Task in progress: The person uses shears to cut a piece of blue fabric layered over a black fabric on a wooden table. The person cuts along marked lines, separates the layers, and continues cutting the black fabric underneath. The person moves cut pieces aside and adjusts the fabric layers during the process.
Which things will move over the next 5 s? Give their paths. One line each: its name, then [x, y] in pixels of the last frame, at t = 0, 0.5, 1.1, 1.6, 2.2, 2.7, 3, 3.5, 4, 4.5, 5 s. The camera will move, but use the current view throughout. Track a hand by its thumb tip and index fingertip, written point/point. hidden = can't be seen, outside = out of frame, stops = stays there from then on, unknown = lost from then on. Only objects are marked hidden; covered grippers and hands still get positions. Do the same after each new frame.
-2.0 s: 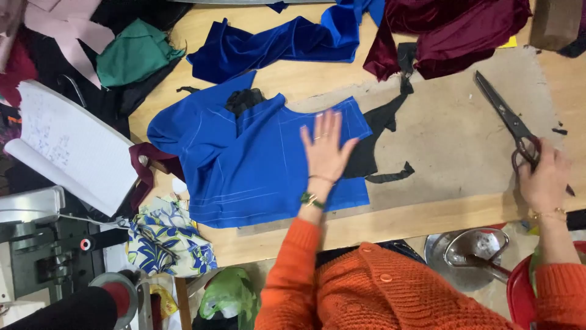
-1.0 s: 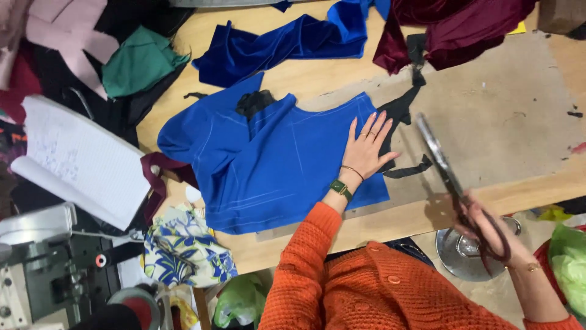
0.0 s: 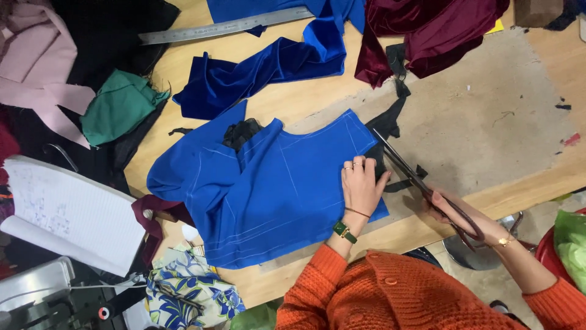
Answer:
large metal tailor's shears: [427, 191] [421, 189] [414, 185] [417, 180] [478, 195] [482, 219] [475, 214] [468, 240] [402, 266] [390, 261] [384, 260]
long twisted black fabric scrap: [398, 103] [398, 103] [398, 103] [398, 103] [432, 96] stops
left hand: [387, 170]/[372, 168] [391, 169]/[371, 166] [388, 170]/[371, 167] [389, 174]/[372, 175] [377, 216]/[366, 217] [393, 222]/[388, 220] [379, 215]/[382, 211] [346, 221]/[344, 218] [343, 212]/[342, 208] [340, 212]/[340, 209] [335, 208]/[335, 205]
right hand: [430, 193]/[432, 214] [423, 192]/[420, 207] [421, 188]/[415, 201] [415, 188]/[401, 187] [495, 202]/[462, 192] [503, 226]/[496, 250] [502, 216]/[495, 239] [488, 240]/[472, 256] [426, 273]/[382, 270] [393, 271]/[372, 264] [383, 269]/[368, 262]

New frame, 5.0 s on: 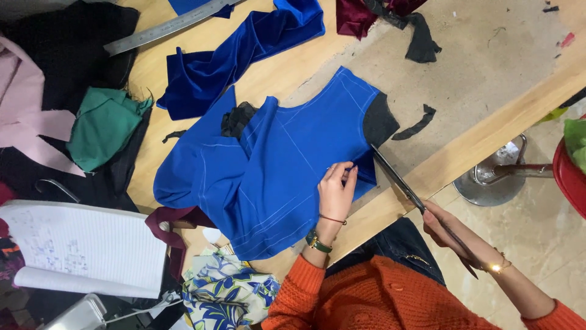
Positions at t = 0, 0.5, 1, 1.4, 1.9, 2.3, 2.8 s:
large metal tailor's shears: [420, 204] [418, 203] [412, 204] [407, 200] [398, 198] [388, 196] [382, 193]
blue fabric piece with chalk lines: [266, 170] [264, 169] [263, 169] [261, 164] [258, 163] [258, 161] [258, 158]
left hand: [354, 169]/[354, 166] [353, 168]/[352, 166] [342, 160]/[343, 158] [332, 152]/[334, 149] [330, 150]/[332, 147] [329, 149]/[330, 146] [332, 148]/[335, 146]
right hand: [422, 212]/[403, 212] [423, 209]/[410, 217] [420, 206]/[394, 207] [416, 202]/[388, 205] [405, 202]/[380, 205] [389, 194]/[371, 210] [381, 192]/[362, 203]

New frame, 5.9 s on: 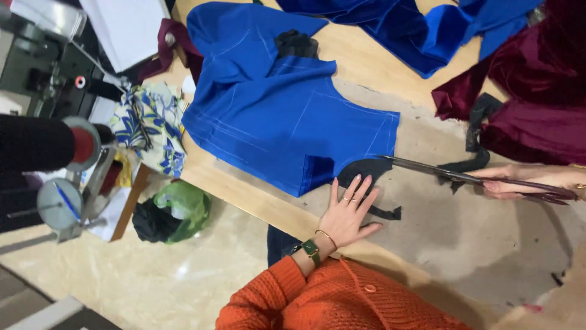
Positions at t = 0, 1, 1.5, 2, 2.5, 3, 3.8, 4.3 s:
large metal tailor's shears: [467, 178] [469, 167] [455, 155] [448, 145] [442, 135] [439, 131] [489, 221] [506, 291]
oval black fabric scrap: hidden hidden hidden hidden hidden hidden [368, 193] [431, 204]
left hand: [382, 226]/[378, 188] [383, 226]/[376, 189] [382, 224]/[375, 189] [383, 223]/[376, 189] [381, 224]/[375, 190] [382, 224]/[375, 192] [364, 200]/[370, 190] [375, 213]/[383, 193]
right hand: [559, 187]/[539, 186] [472, 181]/[446, 166] [463, 167]/[443, 155] [461, 159]/[437, 149] [456, 147]/[432, 140] [449, 145]/[424, 142] [512, 253]/[491, 215] [499, 308]/[493, 277]

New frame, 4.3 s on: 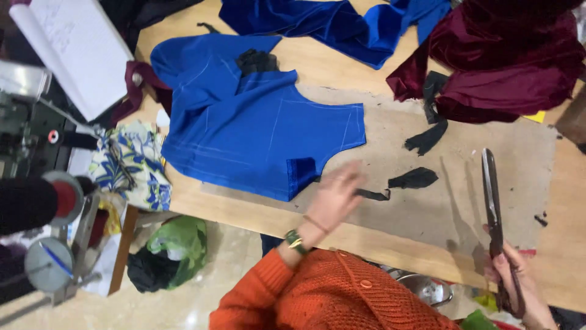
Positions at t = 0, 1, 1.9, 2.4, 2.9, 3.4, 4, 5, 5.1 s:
large metal tailor's shears: [496, 238] [282, 248] [267, 245] [274, 241] [264, 215] [263, 206] [258, 189] [260, 165] [261, 162]
blue fabric piece with chalk lines: [249, 119] [216, 95] [205, 82] [205, 82] [205, 82] [205, 82] [205, 82] [209, 78] [211, 78]
large black fabric layer: [343, 162] [343, 162] [298, 143] [298, 141] [292, 137] [291, 137] [286, 136] [279, 133] [280, 133]
left hand: [362, 195]/[365, 175] [247, 98]/[245, 103] [280, 173]/[281, 168] [277, 166]/[278, 166] [272, 166]/[273, 166] [270, 160]/[271, 158] [265, 143]/[267, 141] [260, 124]/[262, 121] [260, 123]/[262, 120]
right hand: [494, 255]/[482, 230] [286, 251]/[278, 233] [265, 251]/[247, 250] [266, 248]/[280, 235] [249, 206]/[266, 203] [259, 202]/[254, 207] [254, 197]/[235, 199] [256, 164]/[244, 164] [256, 159]/[246, 160]

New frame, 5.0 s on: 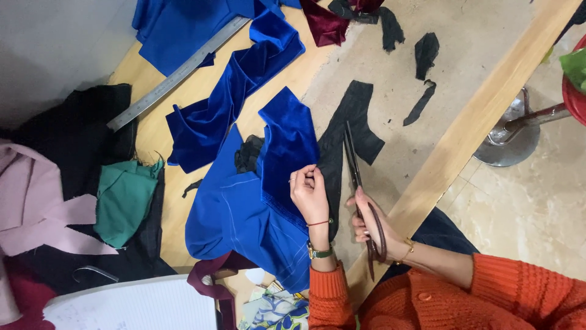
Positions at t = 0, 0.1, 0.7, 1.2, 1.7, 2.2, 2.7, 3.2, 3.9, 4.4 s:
large metal tailor's shears: [358, 188] [354, 185] [344, 167] [343, 150] [343, 138] [423, 116] [516, 77] [503, 45] [499, 78] [501, 103]
curved black fabric band: hidden hidden hidden hidden hidden [361, 121] [361, 121] [353, 119] [374, 113] [389, 140]
left hand: [315, 171]/[314, 167] [314, 170]/[313, 167] [304, 168]/[302, 157] [298, 166]/[299, 157] [298, 166]/[297, 158] [300, 165]/[297, 158] [355, 143]/[348, 137] [354, 86]/[355, 84] [401, 129]/[399, 123] [450, 144]/[417, 142]
right hand: [357, 189]/[347, 205] [352, 188]/[343, 202] [340, 164]/[327, 182] [342, 144]/[328, 163] [347, 129]/[327, 150] [430, 113]/[401, 130] [518, 93]/[507, 96] [520, 64]/[506, 54] [517, 93]/[490, 82] [521, 87]/[497, 108]

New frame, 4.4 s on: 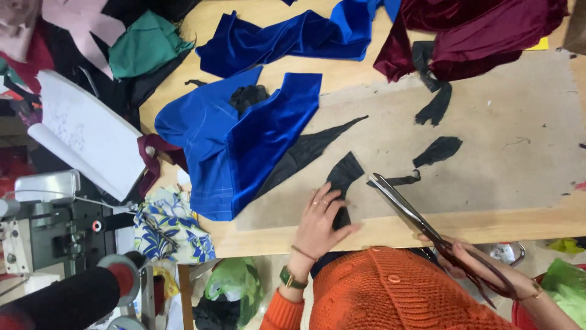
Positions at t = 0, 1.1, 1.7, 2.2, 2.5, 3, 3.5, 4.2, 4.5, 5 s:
large metal tailor's shears: [434, 237] [398, 222] [396, 225] [386, 211] [389, 205] [517, 160] [512, 138] stops
curved black fabric band: [342, 183] [346, 180] [346, 180] [346, 177] [347, 178] [344, 188] [341, 192] [532, 168] outside outside
left hand: [358, 223]/[345, 202] [363, 196]/[347, 162] [365, 197]/[346, 161] [364, 197]/[347, 161] [364, 198]/[347, 162] [342, 179]/[328, 158] [334, 174]/[331, 174] [489, 169]/[485, 150] [476, 178]/[467, 156] [384, 190]/[378, 175]
right hand: [460, 241]/[425, 236] [419, 223]/[380, 226] [417, 226]/[375, 229] [410, 211]/[369, 224] [417, 195]/[396, 237] [500, 173]/[522, 158] [520, 162]/[535, 135] [505, 159]/[500, 156] outside outside

